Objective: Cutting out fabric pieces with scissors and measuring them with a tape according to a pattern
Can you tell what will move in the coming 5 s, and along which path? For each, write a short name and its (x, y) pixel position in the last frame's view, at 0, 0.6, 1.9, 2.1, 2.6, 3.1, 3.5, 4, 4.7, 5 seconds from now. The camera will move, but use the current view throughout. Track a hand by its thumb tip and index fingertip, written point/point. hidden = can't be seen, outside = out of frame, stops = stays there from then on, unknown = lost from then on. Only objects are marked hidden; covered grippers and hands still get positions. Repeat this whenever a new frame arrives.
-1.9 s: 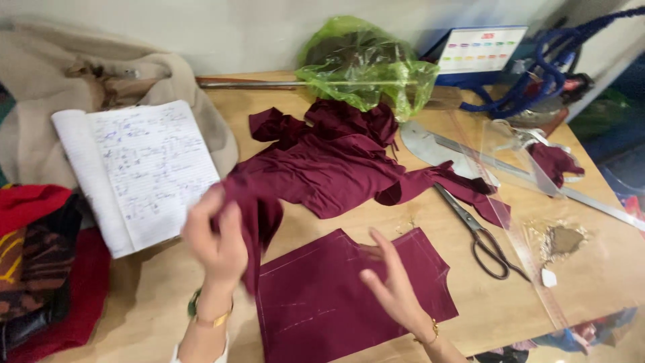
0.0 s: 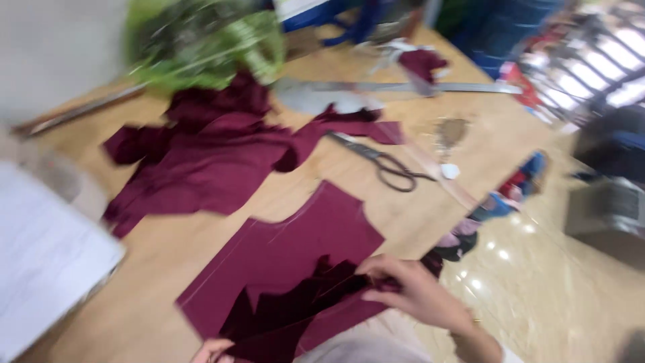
burgundy bodice piece with deep neckline: (287, 323) (290, 275) (293, 275) (296, 272) (269, 293) (257, 300) (258, 303) (257, 295) stops
burgundy bodice piece with chalk outline: (282, 262) (282, 262) (282, 262) (282, 262) (257, 281) (253, 282) (250, 282) (254, 276) stops
white measuring tape: (403, 52) (403, 52) (403, 52) (403, 52) (403, 52) (403, 52) (403, 52) (389, 59) (341, 80) (307, 184)
left hand: (231, 359)/(232, 343) (225, 252)/(223, 249) (234, 255)/(229, 236) (271, 249)/(253, 231) (279, 274)/(248, 251) (344, 227)/(317, 203) (343, 221)/(318, 205) (343, 218)/(319, 202) (323, 218)/(311, 205) (276, 245)/(292, 228)
right hand: (363, 298)/(357, 274) (332, 218)/(328, 202) (333, 212)/(322, 201) (333, 203)/(327, 193) (358, 191)/(352, 179) (403, 96)/(401, 80) (396, 62)/(391, 33) unknown

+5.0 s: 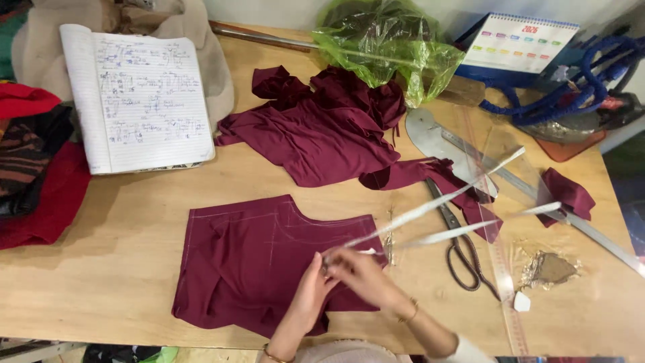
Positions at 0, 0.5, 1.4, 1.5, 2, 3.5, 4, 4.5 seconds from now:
white measuring tape: (388, 232) (333, 285) (381, 212) (377, 215) (363, 209) (363, 267) (365, 266) (360, 267)
left hand: (318, 254)/(340, 249) (260, 242)/(269, 229) (249, 218)/(251, 205) (248, 218)/(251, 205) (274, 236)/(277, 226) (260, 233)/(258, 222) (224, 293)/(208, 295) (243, 231)/(227, 222)
right hand: (329, 267)/(326, 267) (345, 311)/(344, 300) (414, 230)/(415, 222) (375, 230)/(377, 218) (300, 253)/(298, 242) (285, 242)/(286, 243) (281, 244)/(288, 247) (281, 246)/(285, 247)

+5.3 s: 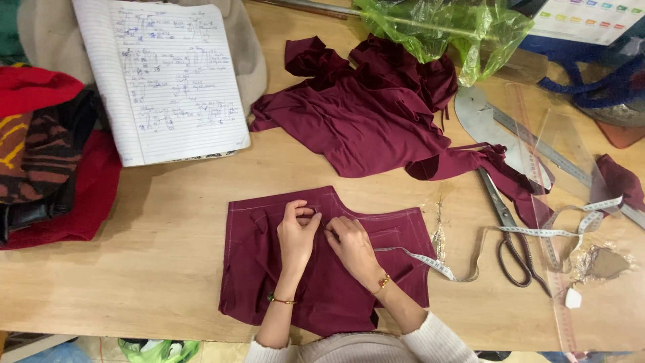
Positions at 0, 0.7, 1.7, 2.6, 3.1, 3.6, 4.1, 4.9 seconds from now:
white measuring tape: (453, 277) (457, 276) (454, 278) (456, 281) (458, 280) (462, 276) (469, 259) (469, 259)
left hand: (318, 217)/(307, 203) (319, 219)/(304, 201) (320, 218)/(302, 199) (328, 227)/(318, 210) (347, 233)/(345, 234) (344, 232)/(342, 237) stops
right hand: (328, 233)/(329, 232) (329, 232)/(329, 230) (354, 239)/(354, 241) (353, 240)/(355, 243) (358, 240)/(359, 241) (406, 232)/(409, 238) (410, 232)/(408, 234) (411, 232)/(409, 235)

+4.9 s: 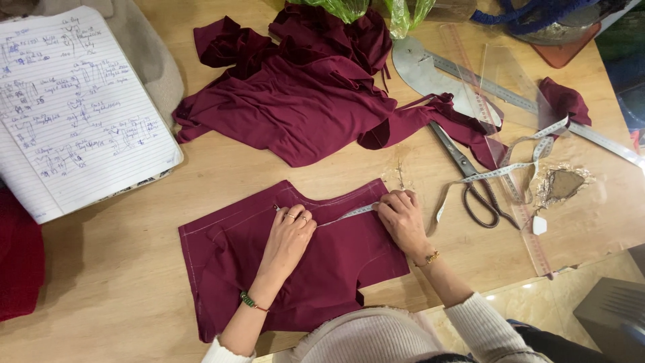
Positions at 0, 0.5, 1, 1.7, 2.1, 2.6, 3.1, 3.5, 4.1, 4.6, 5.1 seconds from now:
white measuring tape: (438, 218) (439, 219) (407, 199) stops
left hand: (315, 225)/(311, 229) (315, 224)/(310, 229) (270, 196)/(255, 190) (287, 195)/(282, 191) (291, 200)/(283, 190) (291, 201)/(282, 192) (288, 196)/(287, 185) (293, 185)/(294, 193) (293, 183)/(292, 192) (305, 203)/(303, 196) (322, 199)/(322, 199)
right hand: (378, 205)/(377, 209) (378, 206)/(378, 208) (323, 207)/(323, 207) (302, 202)/(303, 205) (300, 201)/(300, 202) (298, 200)/(299, 201) (297, 200)/(300, 202) (309, 206)/(312, 206) (328, 206)/(329, 205) (328, 204)/(328, 204) (349, 203)/(351, 203)

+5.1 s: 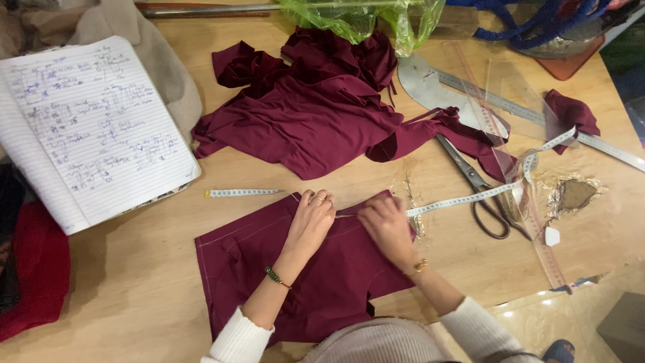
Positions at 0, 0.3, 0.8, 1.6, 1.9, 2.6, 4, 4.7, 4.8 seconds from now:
burgundy bodice piece with deep neckline: (307, 280) (307, 280) (307, 280) (312, 284) (345, 273) (377, 270) (356, 270) stops
burgundy bodice piece with chalk outline: (310, 260) (310, 260) (310, 260) (312, 261) (334, 252) (383, 244) (374, 243) stops
white measuring tape: (418, 211) (421, 199) (421, 192) (427, 178) stops
white tailor's chalk: (552, 236) (552, 236) (552, 236) (552, 236) (554, 237) (549, 222) (340, 223) (350, 226) (343, 228)
left hand: (332, 212)/(332, 212) (334, 210)/(333, 215) (332, 212)/(332, 217) (360, 273)/(343, 243) (392, 258)/(375, 230) (338, 263)/(324, 246) (346, 249)/(334, 218) (342, 246)/(324, 214) (337, 245)/(323, 218)
right hand: (359, 216)/(362, 216) (395, 197)/(397, 199) (398, 197)/(400, 199) (568, 238)/(590, 233) (551, 244)/(563, 242) (537, 215)/(543, 215) (340, 225)/(342, 216) (350, 223)/(353, 214) (342, 226)/(345, 216)

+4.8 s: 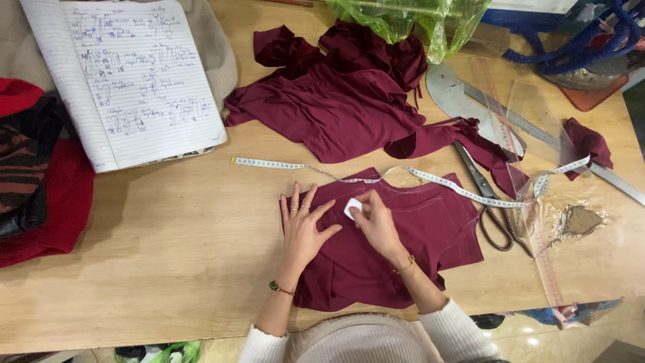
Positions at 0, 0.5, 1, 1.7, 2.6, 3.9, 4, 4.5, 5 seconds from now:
burgundy bodice piece with deep neckline: (358, 254) (358, 254) (361, 247) (95, 263) (114, 227) (113, 248) stops
burgundy bodice piece with chalk outline: (378, 232) (378, 232) (377, 227) (187, 229) (178, 218) (194, 237) stops
white measuring tape: (437, 180) (437, 180) (437, 180) (437, 180) (459, 176) (524, 130) stops
white tailor's chalk: (353, 209) (342, 210) (466, 222) (445, 214) (490, 163) stops
large burgundy fabric remnant: (328, 111) (328, 111) (328, 111) (328, 111) (328, 111) (322, 181) (323, 178) (377, 198) (463, 217)
large tailor's scissors: (488, 194) (488, 194) (488, 194) (488, 194) (531, 183) (532, 167) stops
clear ruler with red markings: (521, 187) (521, 187) (521, 187) (521, 187) (543, 171) (551, 147) stops
left hand: (342, 228)/(333, 200) (340, 232)/(330, 195) (315, 243)/(289, 237) (192, 235)/(142, 225) (162, 217)/(132, 202) (296, 258)/(294, 245) (323, 279)/(331, 269) (384, 279)/(390, 234) (264, 187)/(273, 178)
right hand: (351, 210)/(354, 201) (341, 215)/(344, 207) (470, 222)/(470, 222) (448, 215)/(454, 211) (492, 162)/(499, 158) (341, 227)/(329, 186) (326, 263)/(297, 230) (472, 268)/(464, 262) (623, 239)/(631, 200)

